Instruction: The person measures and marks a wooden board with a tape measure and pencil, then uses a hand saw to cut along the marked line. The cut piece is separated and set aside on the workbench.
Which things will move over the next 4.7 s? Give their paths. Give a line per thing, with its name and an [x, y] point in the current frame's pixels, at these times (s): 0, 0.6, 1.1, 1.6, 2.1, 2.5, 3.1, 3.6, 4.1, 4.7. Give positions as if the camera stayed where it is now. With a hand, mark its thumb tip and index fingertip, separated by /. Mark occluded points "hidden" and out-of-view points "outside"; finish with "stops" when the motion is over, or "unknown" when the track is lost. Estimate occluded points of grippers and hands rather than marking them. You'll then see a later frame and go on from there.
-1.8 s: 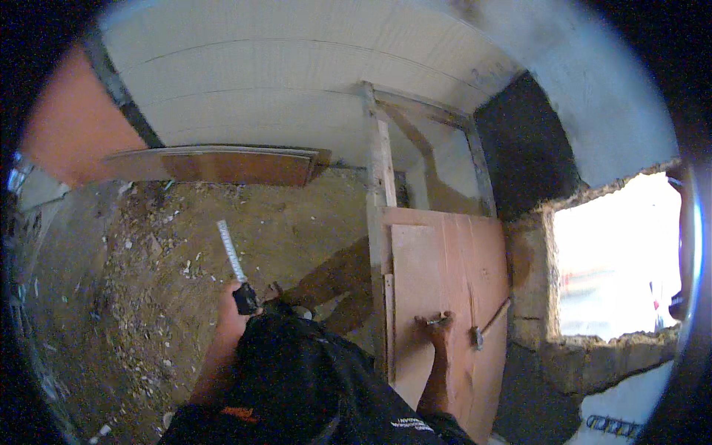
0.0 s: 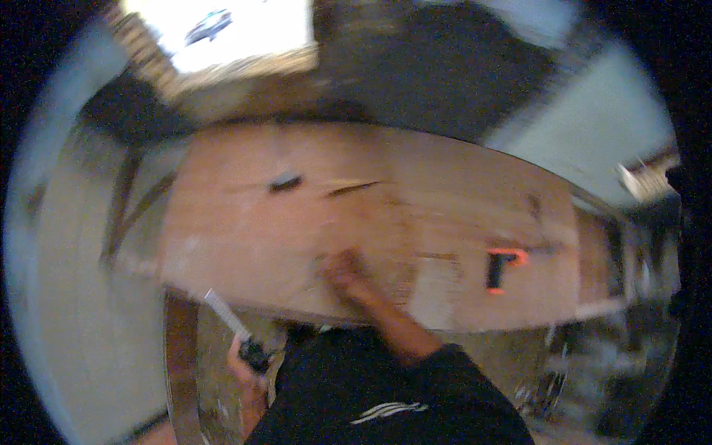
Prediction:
black tape measure: [254, 355] [306, 338] [318, 333] [312, 335] [292, 354] [326, 352] [348, 345] stops
dark pencil: hidden [384, 279] [383, 273] [384, 275] [357, 282] [384, 299] [423, 248] [416, 247] [398, 278] [388, 284]
left hand: [237, 338]/[249, 341] [301, 329]/[302, 318] [312, 319]/[313, 311] [306, 326]/[309, 321] [285, 337]/[287, 329] [319, 335]/[325, 329] [342, 335]/[343, 327] stops
right hand: [313, 269]/[315, 256] [376, 267]/[379, 256] [373, 266]/[377, 255] [372, 265]/[375, 253] [360, 282]/[360, 266] [374, 286]/[371, 274] [408, 238]/[406, 228] [382, 256]/[380, 255] [371, 287]/[370, 281] [366, 292]/[363, 287]

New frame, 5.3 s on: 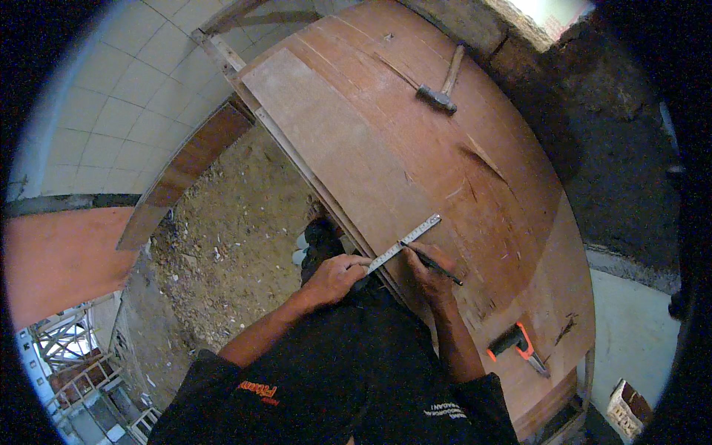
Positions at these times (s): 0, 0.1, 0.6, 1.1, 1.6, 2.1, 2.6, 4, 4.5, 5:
black tape measure: [358, 283] [358, 283] [355, 282] [356, 282] [355, 283] [354, 284] [356, 284] [341, 279] [330, 270] [438, 228]
dark pencil: [432, 264] [431, 264] [429, 265] [429, 267] [430, 268] [426, 266] [428, 265] [456, 247] [373, 267] hidden
left hand: [364, 269]/[368, 265] [364, 269]/[367, 265] [361, 268]/[366, 264] [360, 269]/[364, 265] [360, 269]/[364, 264] [359, 267]/[365, 264] [361, 267]/[365, 263] [339, 268]/[353, 253] [329, 256]/[343, 237] [409, 213]/[422, 212]
right hand: [408, 252]/[410, 244] [408, 252]/[410, 245] [406, 250]/[408, 243] [402, 250]/[406, 244] [404, 248]/[406, 244] [400, 249]/[405, 242] [404, 249]/[407, 245] [444, 223]/[449, 214] [359, 253]/[357, 243] [417, 231]/[439, 206]

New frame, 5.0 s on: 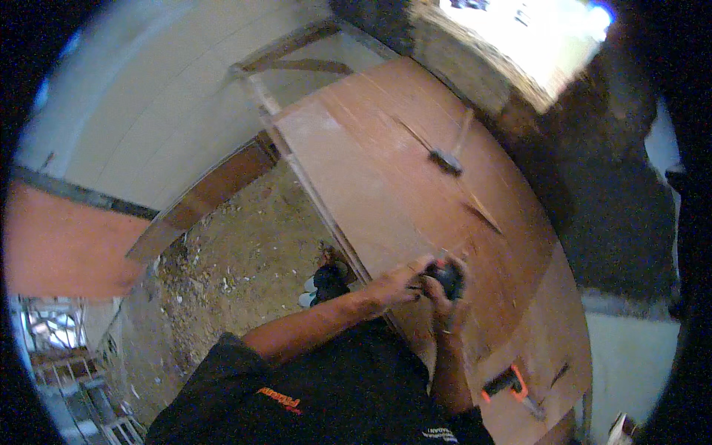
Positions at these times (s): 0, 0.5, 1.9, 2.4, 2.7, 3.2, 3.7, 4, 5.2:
black tape measure: [444, 279] hidden [520, 290] stops
dark pencil: hidden hidden [404, 292] [437, 251] [429, 259] [438, 260] hidden hidden [326, 255]
pale plywood strip: [362, 211] [372, 213] [322, 221] [179, 232] [140, 190] [265, 100] [356, 167] [371, 191] [392, 214]
plywood strip with one reddish face: hidden hidden [302, 205] [302, 205] [332, 202] [295, 127] [565, 350] [541, 331] [351, 228]
left hand: [420, 263]/[431, 263] [344, 248]/[345, 245] [312, 239]/[325, 242] [159, 246]/[168, 237] [138, 239]/[146, 239] [217, 119]/[215, 134] [334, 119]/[318, 122] [403, 181]/[391, 168] [305, 160]/[316, 164]
right hand: [426, 280]/[446, 258] [494, 279]/[522, 272] [389, 274]/[399, 261] [418, 244]/[447, 231] [402, 263]/[439, 242] [410, 262]/[429, 263] outside [477, 436]/outside [318, 255]/[324, 243]

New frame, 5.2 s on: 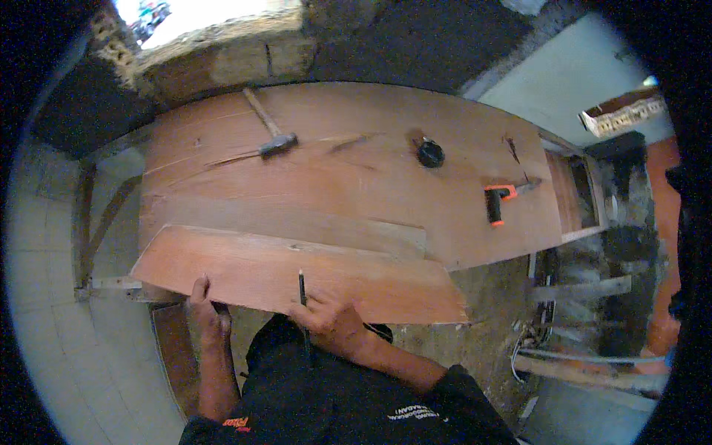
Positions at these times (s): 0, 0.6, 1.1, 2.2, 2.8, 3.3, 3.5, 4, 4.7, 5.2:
dark pencil: [304, 311] [443, 284] [432, 281] [431, 282] [443, 278] [447, 280] [445, 278] [445, 281] [429, 276] [442, 280]
plywood strip with one reddish face: [295, 278] [304, 291] [299, 276] [301, 279] [290, 271] [277, 265] [278, 262] [280, 263] [291, 272] [283, 266]
left hand: [200, 275]/[208, 266] [216, 293]/[225, 289] [205, 290]/[215, 299] [200, 298]/[211, 302] [212, 296]/[221, 305] [216, 285]/[226, 297] [216, 282]/[226, 297] [215, 281]/[227, 299] [193, 286]/[204, 304] [208, 285]/[216, 301]
right hand: [299, 319]/[291, 307] [435, 282]/[443, 276] [422, 273]/[432, 267] [421, 272]/[436, 272] [429, 270]/[445, 266] [438, 272]/[457, 271] [437, 272]/[454, 268] [438, 277]/[453, 270] [421, 273]/[433, 269] [430, 274]/[442, 272]

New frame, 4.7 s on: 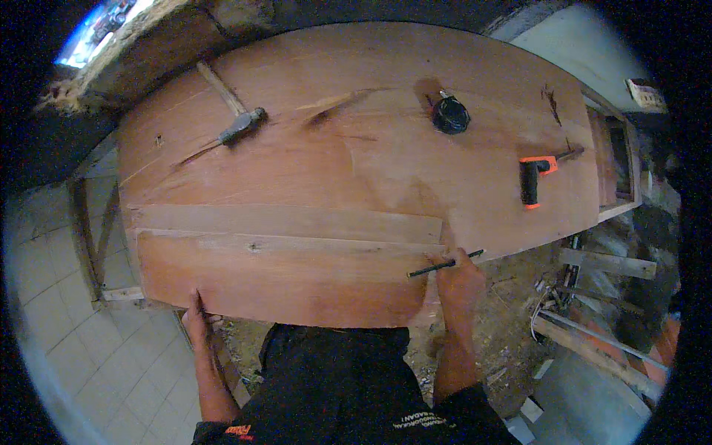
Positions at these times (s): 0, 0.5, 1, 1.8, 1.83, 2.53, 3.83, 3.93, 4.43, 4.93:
dark pencil: [445, 264] [460, 268] [459, 268] [444, 261] [444, 260] [458, 263] [160, 205] [165, 203] [310, 214] [459, 227]
plywood strip with one reddish face: [278, 280] [277, 278] [270, 275] [273, 279] [274, 279] [266, 274] [238, 275] [245, 277] [254, 268] [275, 266]
left hand: [192, 290]/[208, 300] [206, 286]/[218, 296] [207, 282]/[222, 295] [196, 286]/[207, 307] [196, 286]/[207, 308] [227, 254]/[177, 236] [234, 256]/[194, 231] [237, 253]/[196, 230] [228, 256]/[184, 232] [223, 253]/[176, 232]
right hand: [436, 260]/[450, 255] [446, 261]/[461, 258] [445, 263]/[465, 265] [433, 257]/[452, 253] [433, 256]/[452, 252] [449, 252]/[470, 248] [152, 214]/[159, 208] [160, 215]/[167, 205] [299, 222]/[307, 218] [442, 234]/[446, 227]

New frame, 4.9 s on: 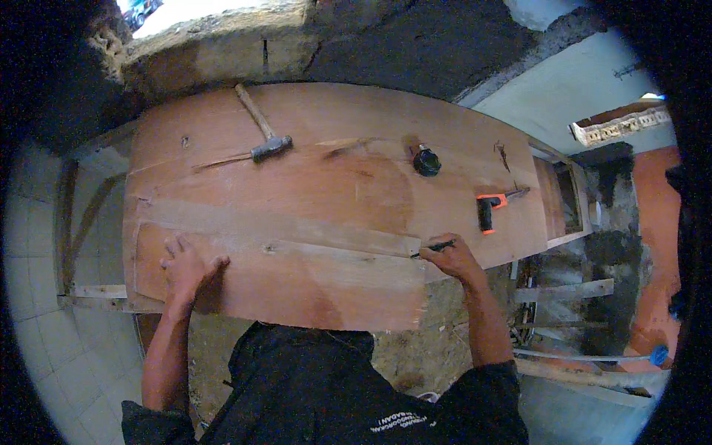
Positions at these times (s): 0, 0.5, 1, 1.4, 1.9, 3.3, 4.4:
dark pencil: [434, 248] [367, 221] [140, 211] [151, 206] [328, 227] hidden hidden
pale plywood strip: [278, 226] [278, 226] [278, 226] [278, 226] [278, 226] hidden [283, 248]
plywood strip with one reddish face: [273, 283] [251, 283] [237, 285] [248, 288] [269, 283] [277, 273] [376, 13]
left hand: [224, 263]/[177, 235] [235, 263]/[194, 240] [235, 264]/[194, 232] [233, 261]/[213, 263] [223, 269]/[183, 242] [255, 310]/[256, 308] [358, 229]/[311, 211]
right hand: [422, 254]/[423, 250] [373, 221]/[372, 215] [159, 199]/[171, 210] [163, 208]/[168, 213] [312, 236]/[322, 235] [460, 184]/[460, 180] [498, 113]/[507, 107]

